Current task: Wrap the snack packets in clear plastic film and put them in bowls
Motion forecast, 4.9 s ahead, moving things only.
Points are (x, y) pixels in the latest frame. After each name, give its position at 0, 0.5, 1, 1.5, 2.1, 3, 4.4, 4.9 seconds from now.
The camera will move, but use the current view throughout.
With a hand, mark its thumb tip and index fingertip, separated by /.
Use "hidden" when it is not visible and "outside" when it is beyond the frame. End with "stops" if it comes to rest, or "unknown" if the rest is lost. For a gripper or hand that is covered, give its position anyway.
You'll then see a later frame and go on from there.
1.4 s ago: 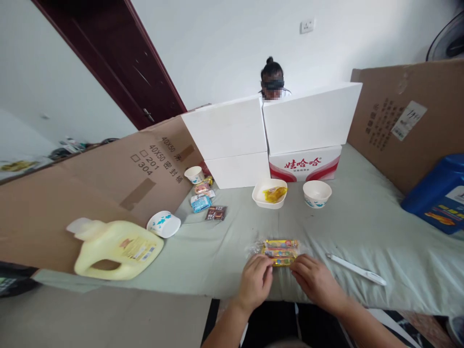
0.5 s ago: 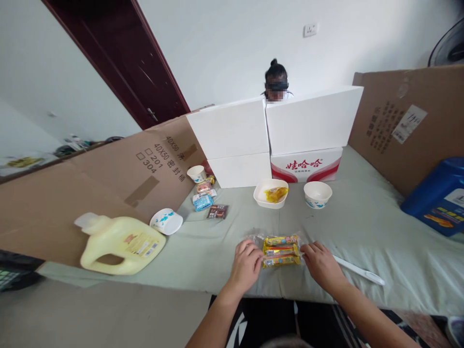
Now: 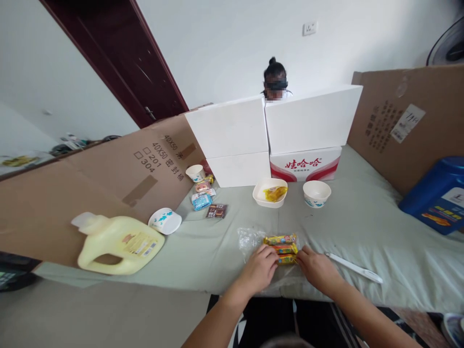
bunch of yellow snack packets: (281, 248) (284, 251) (267, 187) (267, 192) stops
clear plastic film: (272, 253) (281, 262) (274, 257) (276, 257) (279, 256) (275, 263) (280, 262) (282, 260)
left hand: (276, 266)/(281, 262) (278, 266)/(285, 236) (268, 198)/(262, 181) (264, 211)/(266, 206) (251, 293)/(255, 276) (250, 248)/(245, 238) (257, 248)/(262, 239) (264, 235)/(266, 236)
right hand: (299, 259)/(298, 263) (292, 268)/(295, 236) (292, 266)/(293, 237) (292, 264)/(294, 237) (312, 294)/(305, 259) (307, 254)/(304, 253) (302, 252)/(301, 254) (304, 249)/(300, 248)

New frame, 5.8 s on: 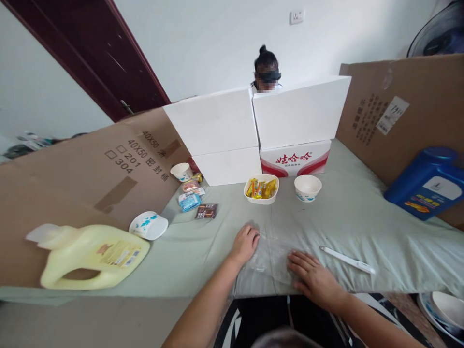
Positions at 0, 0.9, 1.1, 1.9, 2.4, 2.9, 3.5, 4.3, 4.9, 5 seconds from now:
clear plastic film: (273, 260) (275, 259) (271, 259) (278, 259) (280, 248) (280, 247) (275, 244) (288, 258) (287, 251) (287, 251)
left hand: (257, 236)/(259, 235) (257, 237)/(259, 235) (255, 235)/(257, 234) (247, 281)/(251, 270) (245, 245)/(250, 244) (250, 236)/(250, 236) (243, 234)/(243, 232) (295, 286)/(301, 288) (279, 245)/(275, 229) (278, 246)/(276, 230)
right hand: (295, 282)/(286, 266) (297, 241)/(293, 239) (285, 256)/(279, 247) (312, 292)/(304, 270) (316, 255)/(311, 257) (313, 245)/(312, 244) (300, 251)/(296, 238) (303, 257)/(291, 251) (301, 262)/(290, 258) (302, 260)/(293, 255)

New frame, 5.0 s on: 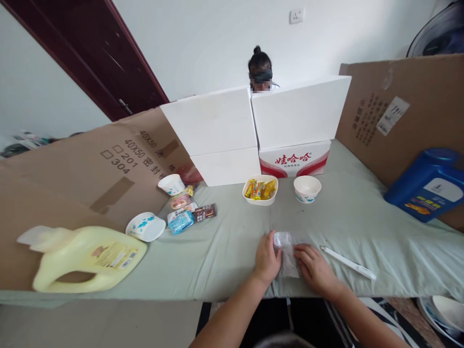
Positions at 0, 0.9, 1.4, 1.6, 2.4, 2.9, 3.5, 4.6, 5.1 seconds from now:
clear plastic film: (286, 254) (281, 242) (278, 243) (279, 242) (277, 241) (273, 242) (301, 184) (309, 190) (309, 190)
brown snack packets: (205, 213) (205, 213) (205, 213) (205, 213) (205, 213) (205, 213) (205, 213) (194, 215) (248, 222)
white utility knife: (349, 263) (349, 263) (349, 263) (349, 263) (349, 263) (349, 263) (349, 263) (332, 256) (335, 257)
left hand: (277, 249)/(275, 232) (272, 246)/(279, 240) (274, 245)/(275, 234) (274, 246)/(277, 240) (279, 243)/(275, 239) (267, 237)/(267, 240) (270, 237)/(268, 234) (217, 222)/(219, 206) (246, 232)/(249, 222)
right hand: (301, 263)/(292, 258) (285, 233)/(286, 236) (281, 234)/(283, 236) (283, 231)/(286, 232) (281, 237)/(279, 235) (284, 241)/(279, 236) (308, 184)/(304, 183) (331, 250)/(327, 247) (330, 260)/(329, 249)

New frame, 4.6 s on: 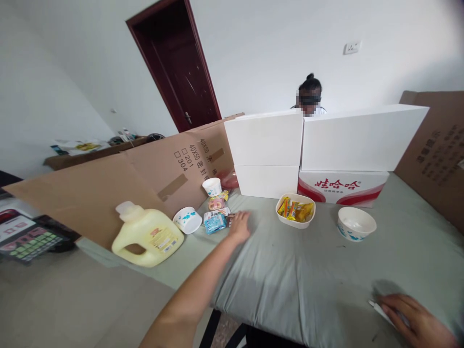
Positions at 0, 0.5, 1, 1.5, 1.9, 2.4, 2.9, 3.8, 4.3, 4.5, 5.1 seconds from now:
brown snack packets: (231, 219) (280, 240) (318, 289) (318, 286) (319, 287) (307, 281) (314, 284) (317, 286) (306, 270) (284, 222) (292, 205)
clear plastic film: hidden (281, 240) (319, 290) (318, 286) (320, 288) (302, 276) (326, 289) (321, 294) (302, 293) (297, 279) (299, 279)
white utility knife: (388, 318) (394, 322) (397, 324) (394, 316) (391, 310) (397, 313) stops
left hand: (249, 232)/(252, 216) (277, 251)/(280, 240) (311, 290)/(319, 276) (313, 280)/(316, 275) (316, 289)/(311, 280) (284, 255)/(284, 258) (301, 274)/(305, 266) (311, 304)/(322, 290) (300, 275)/(308, 255) (292, 224)/(284, 213) (291, 213)/(291, 210)
right hand: (383, 309)/(376, 302) (383, 322)/(381, 306) (384, 318)/(379, 304) (335, 294)/(323, 287) (365, 299)/(358, 289) (318, 286)/(314, 271) (356, 301)/(349, 287) (325, 314)/(329, 312) (314, 313)/(326, 281) stops

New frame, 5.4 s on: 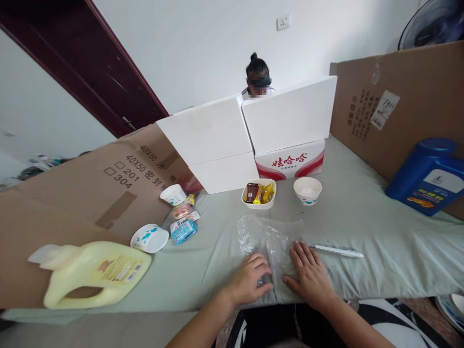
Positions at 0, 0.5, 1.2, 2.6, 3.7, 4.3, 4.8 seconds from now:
clear plastic film: (273, 250) (274, 271) (275, 257) (274, 256) (273, 247) stops
left hand: (272, 287)/(272, 277) (240, 298)/(246, 301) (243, 247)/(246, 246) (275, 269)/(277, 247) (240, 247)/(243, 247) (244, 238)/(245, 239) (283, 260)/(283, 239)
right hand: (286, 278)/(290, 249) (321, 301)/(307, 295) (305, 251)/(303, 239) (280, 264)/(278, 243) (305, 243)/(304, 243) stops

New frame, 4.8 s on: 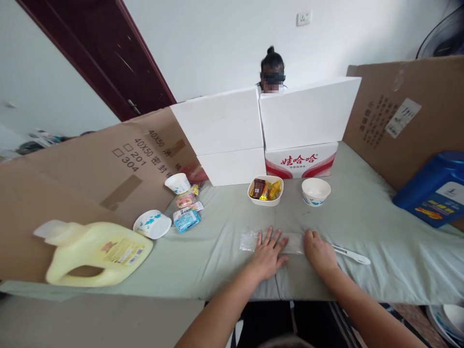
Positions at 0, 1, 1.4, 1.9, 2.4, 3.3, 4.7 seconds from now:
clear plastic film: (276, 242) (280, 249) (283, 252) (282, 252) (282, 250) (276, 247) (271, 246)
right hand: (310, 239)/(308, 240) (303, 236)/(295, 236) (294, 263)/(288, 266) (294, 266)/(282, 255) (298, 276)/(283, 270) (280, 242)/(274, 242) (273, 233)/(272, 240)

